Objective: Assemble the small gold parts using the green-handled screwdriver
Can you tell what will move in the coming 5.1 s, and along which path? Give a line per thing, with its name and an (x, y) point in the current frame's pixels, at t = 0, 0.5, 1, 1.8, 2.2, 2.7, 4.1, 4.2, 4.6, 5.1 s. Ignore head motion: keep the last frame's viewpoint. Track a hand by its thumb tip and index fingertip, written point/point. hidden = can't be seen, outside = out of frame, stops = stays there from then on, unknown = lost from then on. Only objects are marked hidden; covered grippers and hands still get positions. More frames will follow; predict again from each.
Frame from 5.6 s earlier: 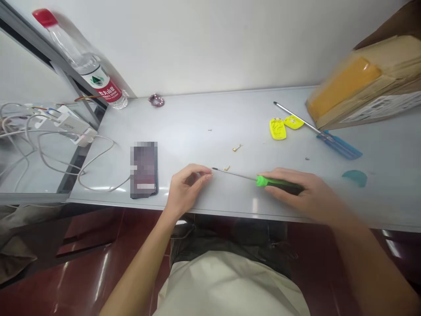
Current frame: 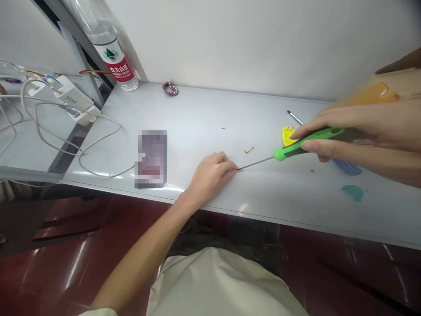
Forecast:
green-handled screwdriver: hidden (280, 156) (309, 157) (292, 163) stops

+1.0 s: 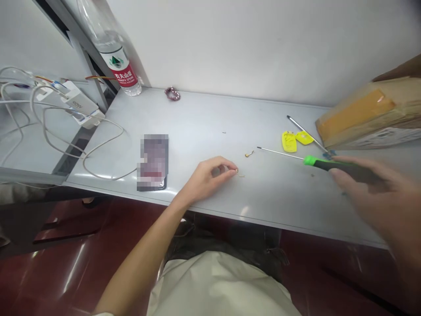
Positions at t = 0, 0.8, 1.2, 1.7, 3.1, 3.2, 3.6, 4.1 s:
green-handled screwdriver: (310, 161) (293, 167) stops
right hand: (326, 174)/(332, 163) (239, 178)/(239, 176) (239, 175)/(238, 170) (241, 178)/(238, 174) (242, 173)/(238, 172) (242, 173)/(238, 172) (241, 174)/(238, 172) (250, 172)/(247, 167)

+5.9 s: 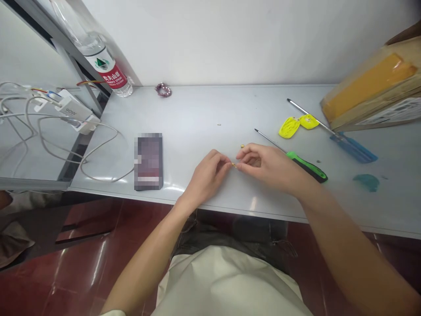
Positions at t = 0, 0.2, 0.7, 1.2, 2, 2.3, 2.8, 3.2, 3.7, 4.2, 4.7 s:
left hand: (230, 163)/(230, 167) (231, 164)/(231, 168) (232, 164)/(232, 168) (233, 165)/(232, 171) (235, 167)/(234, 172) stops
right hand: (238, 165)/(237, 161) (240, 166)/(237, 161) (241, 163)/(236, 161) (238, 164)/(240, 162) (240, 164)/(244, 162) (242, 165)/(247, 161) (244, 164)/(242, 165) (240, 164)/(244, 164) (239, 162)/(246, 161) (239, 165)/(240, 166) (242, 167)/(239, 166)

